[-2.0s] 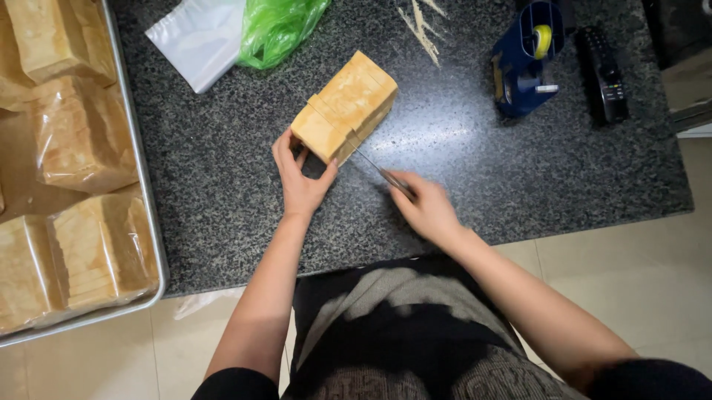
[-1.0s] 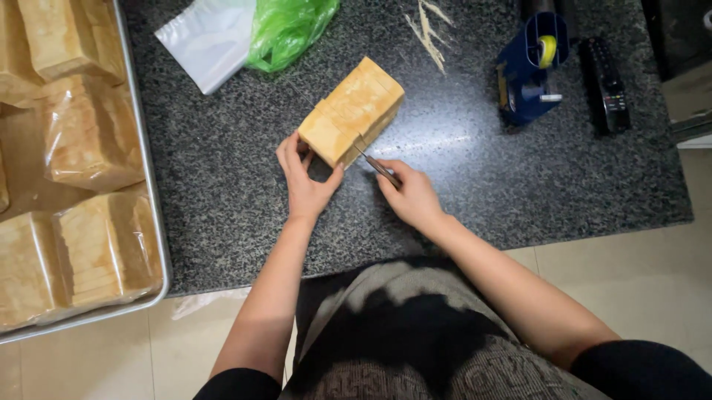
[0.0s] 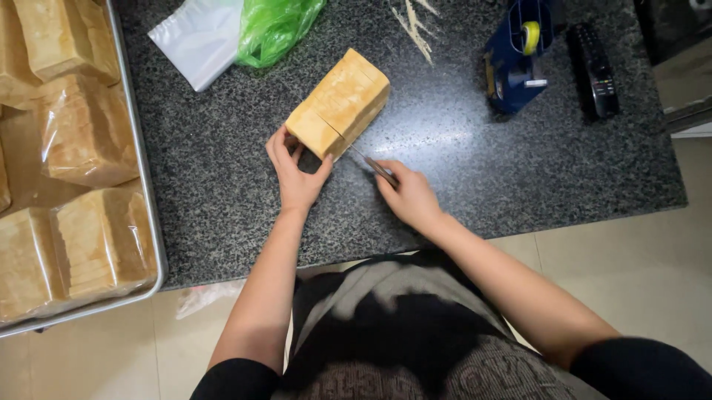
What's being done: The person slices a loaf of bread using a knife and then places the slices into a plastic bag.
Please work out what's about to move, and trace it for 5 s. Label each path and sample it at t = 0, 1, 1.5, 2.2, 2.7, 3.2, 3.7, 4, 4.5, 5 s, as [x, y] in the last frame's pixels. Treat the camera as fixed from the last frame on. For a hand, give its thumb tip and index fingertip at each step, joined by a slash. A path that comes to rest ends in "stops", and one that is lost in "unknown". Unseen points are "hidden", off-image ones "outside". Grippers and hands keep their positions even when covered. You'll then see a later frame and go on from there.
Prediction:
long bread knife: [356, 152] [362, 152] [366, 161] [357, 144] [364, 151] [382, 168] [360, 147] [380, 164] [365, 152] [354, 143]
right hand: [379, 178]/[378, 164] [381, 176]/[381, 159] [394, 188]/[393, 171] [382, 175]/[381, 159] [399, 190]/[395, 173] [426, 217]/[422, 199] [392, 183]/[390, 167] [422, 212]/[419, 196] [401, 195]/[398, 179] [377, 173]/[375, 158]

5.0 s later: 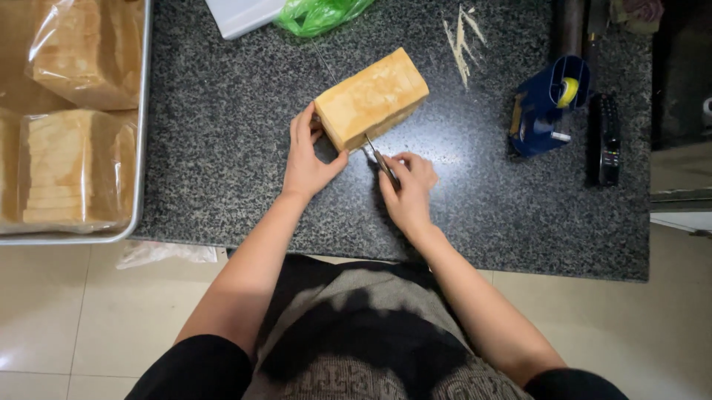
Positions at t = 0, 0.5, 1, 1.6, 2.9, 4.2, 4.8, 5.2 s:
long bread knife: [368, 140] [386, 173] [379, 163] [367, 142] [386, 174] [348, 107] [365, 145] [374, 157]
right hand: [382, 176]/[385, 161] [411, 228]/[413, 212] [402, 215]/[405, 202] [381, 177]/[383, 163] [412, 234]/[413, 214] [377, 172]/[376, 150] [387, 197]/[384, 176] [398, 213]/[398, 195]

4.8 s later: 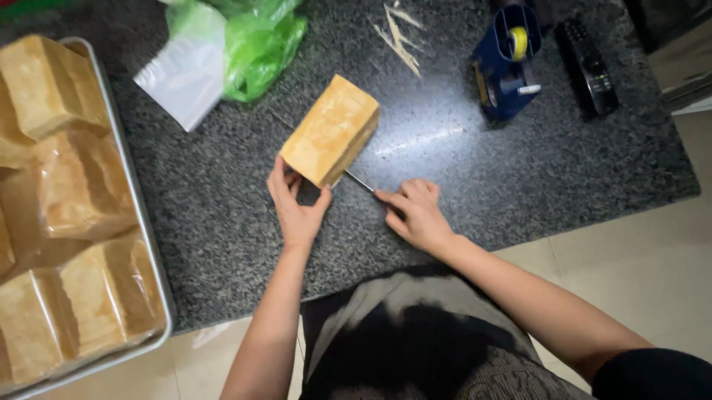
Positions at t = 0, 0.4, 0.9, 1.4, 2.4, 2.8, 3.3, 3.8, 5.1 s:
long bread knife: [349, 173] [361, 182] [341, 147] [413, 105] [347, 175] [362, 185] [337, 171] [344, 173] [348, 175]
left hand: [327, 187]/[278, 156] [327, 187]/[278, 156] [328, 185]/[274, 159] [331, 186]/[271, 160] [337, 176]/[291, 136] [337, 176]/[291, 139] stops
right hand: [389, 213]/[378, 196] [406, 225]/[397, 208] [391, 195]/[389, 170] [444, 177]/[446, 158] [406, 227]/[397, 203] [422, 237]/[412, 213] [386, 216]/[374, 193] [389, 216]/[399, 211] [392, 216]/[400, 212]

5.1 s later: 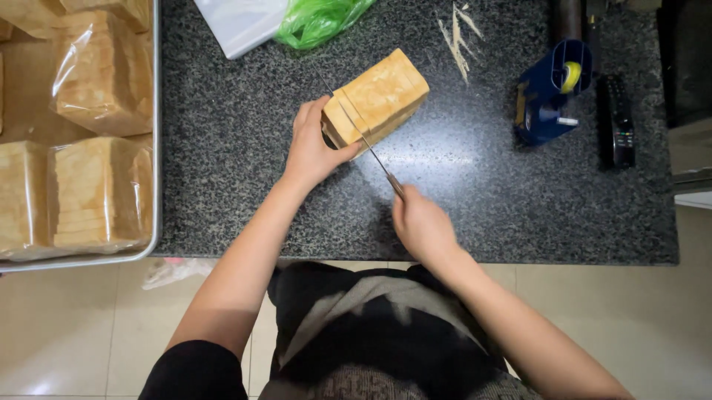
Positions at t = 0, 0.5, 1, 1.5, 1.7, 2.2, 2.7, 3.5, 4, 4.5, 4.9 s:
long bread knife: [368, 147] [384, 171] [358, 119] [386, 166] [368, 140] [387, 174] [375, 155] [375, 157] [372, 158] [389, 178] [371, 162]
left hand: [358, 147]/[326, 97] [360, 151]/[318, 97] [359, 152]/[317, 95] [360, 154]/[322, 105] stops
right hand: [397, 198]/[405, 198] [418, 235]/[420, 220] [383, 166]/[385, 146] [418, 222]/[417, 201] [387, 177]/[388, 159] [421, 231]/[420, 209] [401, 200]/[399, 177] [399, 201]/[396, 178] [395, 194]/[392, 174] [421, 232]/[420, 210] [395, 193]/[393, 174]

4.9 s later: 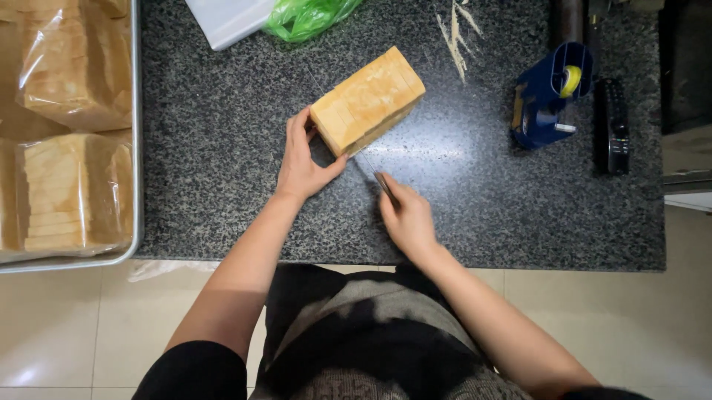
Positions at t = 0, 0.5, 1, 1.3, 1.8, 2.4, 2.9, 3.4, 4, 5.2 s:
long bread knife: [360, 162] [376, 176] [354, 146] [377, 176] [387, 188] [358, 152] [360, 152] [380, 181] [369, 165] [362, 155]
left hand: [345, 156]/[310, 105] [344, 156]/[306, 105] [346, 155]/[308, 105] [347, 154]/[300, 102] [367, 139]/[329, 61] [346, 160]/[308, 113] stops
right hand: [385, 194]/[383, 174] [406, 227]/[404, 205] [370, 174]/[369, 152] [406, 226]/[407, 203] [420, 239]/[422, 222] [376, 187]/[377, 166] [379, 190]/[377, 168] [410, 236]/[406, 214] [400, 221]/[395, 198] [389, 206]/[383, 184]

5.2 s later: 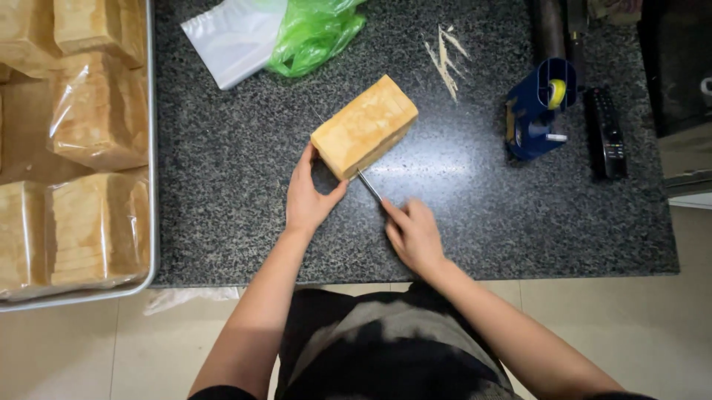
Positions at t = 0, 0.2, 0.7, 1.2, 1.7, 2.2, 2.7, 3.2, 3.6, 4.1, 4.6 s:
long bread knife: [360, 176] [347, 161] [360, 175] [374, 194] [345, 147] [436, 134] [345, 147] [358, 180] [363, 186] [337, 149] [354, 178]
left hand: [346, 182]/[311, 140] [346, 182]/[311, 141] [345, 181]/[308, 140] [345, 181]/[309, 141] [345, 180]/[308, 140] [318, 151]/[308, 142] [321, 142]/[305, 135] stops
right hand: [390, 223]/[383, 202] [373, 202]/[366, 180] [391, 226]/[385, 206] [408, 249]/[401, 226] [372, 197]/[366, 173] [452, 189]/[456, 172] [386, 214]/[386, 188] [407, 247]/[405, 223] [407, 250]/[405, 223] [365, 194]/[367, 183] [387, 231]/[392, 219]

